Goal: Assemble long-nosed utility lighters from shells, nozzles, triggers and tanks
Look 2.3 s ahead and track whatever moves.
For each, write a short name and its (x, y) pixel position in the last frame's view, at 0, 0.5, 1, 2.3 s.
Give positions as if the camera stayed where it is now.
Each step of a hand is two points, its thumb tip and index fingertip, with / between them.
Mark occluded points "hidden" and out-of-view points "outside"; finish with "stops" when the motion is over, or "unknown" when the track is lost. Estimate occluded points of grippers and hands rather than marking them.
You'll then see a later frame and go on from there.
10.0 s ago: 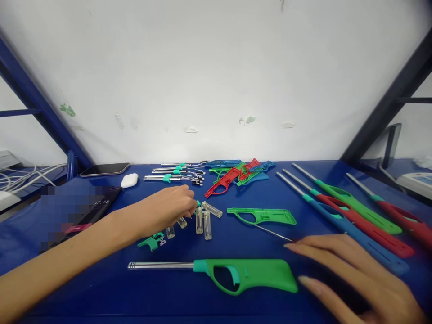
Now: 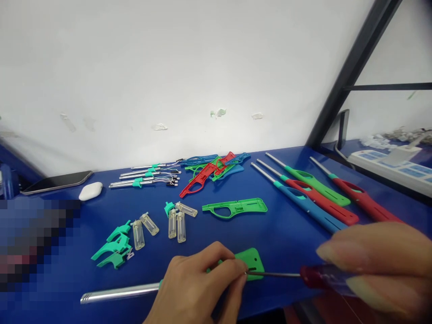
screwdriver with red and clear handle: hidden (298, 257) (281, 239) (257, 238)
left hand: (231, 269)/(248, 277) (248, 258)/(262, 264) (247, 253)/(257, 257) (234, 264)/(245, 244)

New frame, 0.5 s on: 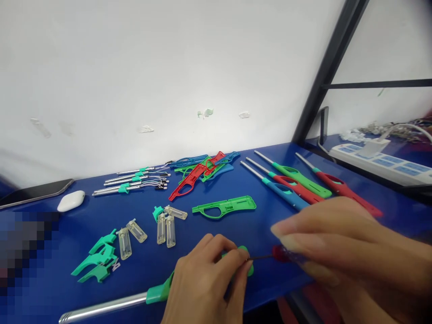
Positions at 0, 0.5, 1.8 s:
green long-nosed lighter: (186, 283) (184, 280) (176, 281)
screwdriver with red and clear handle: (278, 254) (262, 237) (239, 239)
left hand: (237, 258)/(251, 263) (237, 253)/(247, 255) (224, 264)/(235, 244)
right hand: (283, 263)/(273, 250) (266, 232)/(252, 218) (236, 238)/(227, 227)

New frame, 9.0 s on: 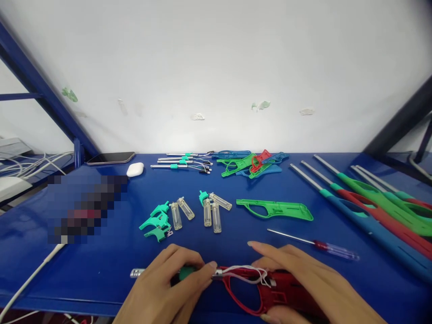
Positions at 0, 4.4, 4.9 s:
red lighter shell half: (263, 290) (274, 291) (273, 294)
metal nozzle with white wires: (184, 274) hidden (178, 285)
teal plastic trigger: (157, 233) (254, 289) (253, 292)
right hand: (263, 306)/(252, 247) (287, 304)/(270, 301) unknown

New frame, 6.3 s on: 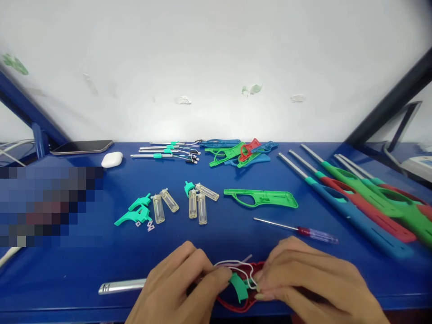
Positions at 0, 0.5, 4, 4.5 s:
left hand: (202, 268)/(226, 275) (209, 272)/(233, 268) unknown
right hand: (259, 279)/(259, 297) (265, 286)/(260, 294) (264, 293)/(248, 272) unknown

